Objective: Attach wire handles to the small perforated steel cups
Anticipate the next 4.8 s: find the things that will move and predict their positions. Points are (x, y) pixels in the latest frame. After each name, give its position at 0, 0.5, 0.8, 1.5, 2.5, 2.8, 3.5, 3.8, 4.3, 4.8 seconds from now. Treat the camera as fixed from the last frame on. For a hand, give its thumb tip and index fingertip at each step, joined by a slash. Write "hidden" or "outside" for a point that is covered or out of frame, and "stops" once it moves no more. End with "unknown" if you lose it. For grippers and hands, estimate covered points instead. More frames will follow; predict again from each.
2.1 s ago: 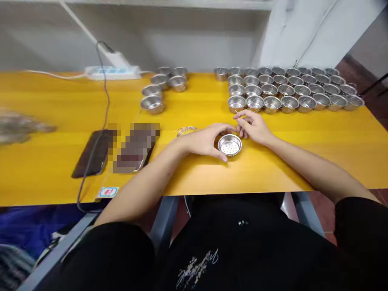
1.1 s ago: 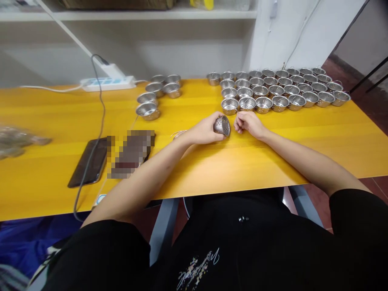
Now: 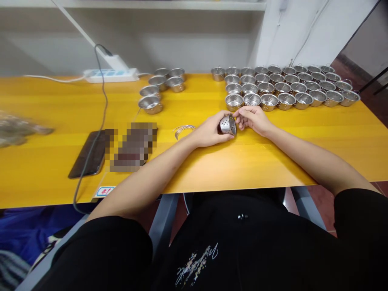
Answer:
small perforated steel cup: (228, 125) (227, 125) (227, 125) (227, 125) (227, 125) (226, 125) (224, 118) (221, 117) (221, 122) (221, 122)
thin curved wire handle: (235, 116) (239, 117) (238, 119) (235, 123) (233, 124) (232, 125) (232, 123) (228, 124) stops
left hand: (233, 138)/(233, 118) (233, 137)/(233, 117) (233, 137)/(233, 118) (233, 138)/(233, 117) (238, 139)/(235, 117) (231, 136)/(236, 114) (233, 131)/(230, 107) (230, 126)/(227, 106) (230, 130)/(232, 115) (229, 123)/(229, 116)
right hand: (236, 110)/(236, 117) (236, 111)/(246, 122) (234, 116)/(247, 125) (231, 122)/(244, 132) (230, 125)/(240, 133) (229, 125)/(239, 133) (231, 124)/(236, 133) (228, 127)/(229, 136) (227, 128)/(230, 140) (225, 130)/(228, 141)

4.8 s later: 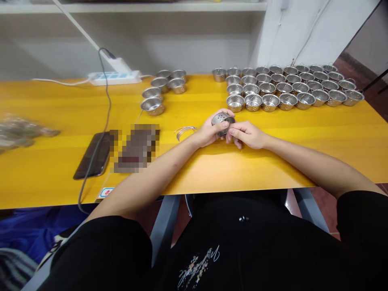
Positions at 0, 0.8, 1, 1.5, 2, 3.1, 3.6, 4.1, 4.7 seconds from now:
left hand: (231, 124)/(230, 117) (235, 130)/(231, 119) (235, 131)/(231, 119) (235, 130)/(231, 119) (235, 127)/(231, 118) (235, 125)/(229, 116) stops

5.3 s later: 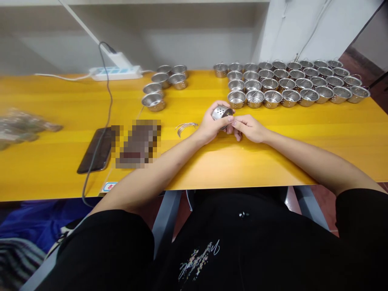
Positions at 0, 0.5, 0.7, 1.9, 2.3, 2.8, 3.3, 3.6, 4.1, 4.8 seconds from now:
small perforated steel cup: (222, 114) (224, 116) (225, 117) (225, 118) (227, 118) stops
left hand: (234, 119)/(226, 108) (234, 120)/(230, 109) (234, 124)/(230, 110) (236, 124)/(231, 113) (238, 124)/(233, 114) (238, 123)/(233, 113) (238, 124)/(234, 114) (238, 125)/(234, 114) (241, 131)/(236, 117) (240, 131)/(236, 118)
right hand: (230, 122)/(231, 134) (229, 124)/(231, 136) (229, 126)/(231, 137) (227, 128)/(234, 139) (227, 128)/(233, 139) (228, 128)/(233, 139) (228, 129)/(233, 139) (228, 129)/(233, 139) stops

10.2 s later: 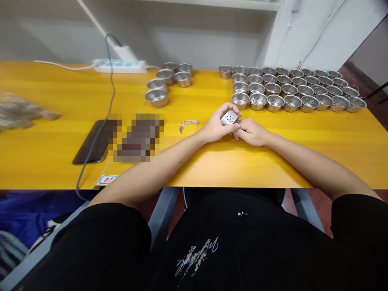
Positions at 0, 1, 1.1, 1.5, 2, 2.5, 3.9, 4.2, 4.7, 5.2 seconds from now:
right hand: (229, 130)/(238, 138) (231, 119)/(245, 136) (232, 120)/(245, 135) (234, 124)/(246, 133) (234, 122)/(247, 132) (231, 123)/(248, 131) stops

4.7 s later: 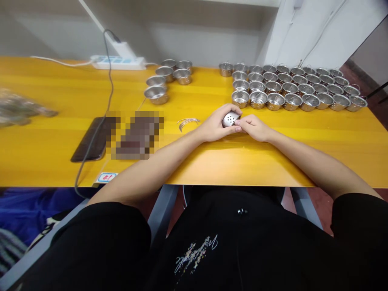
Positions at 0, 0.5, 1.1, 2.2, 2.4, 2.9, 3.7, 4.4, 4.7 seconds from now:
small perforated steel cup: (230, 120) (230, 120) (230, 120) (230, 118) (229, 117) (210, 105) (220, 77) (227, 114) (228, 117)
left hand: (242, 131)/(239, 115) (242, 131)/(239, 116) (242, 131)/(239, 116) (242, 133)/(238, 108) (242, 132)/(237, 106) (220, 111)/(209, 102) (232, 81)/(220, 75) (228, 129)/(233, 99) (230, 131)/(236, 99)
right hand: (231, 121)/(247, 129) (230, 121)/(247, 129) (231, 121)/(247, 130) (235, 114)/(251, 126) (244, 106)/(252, 123) (244, 102)/(251, 119) (242, 104)/(246, 125) (246, 107)/(255, 121) (244, 109)/(256, 121)

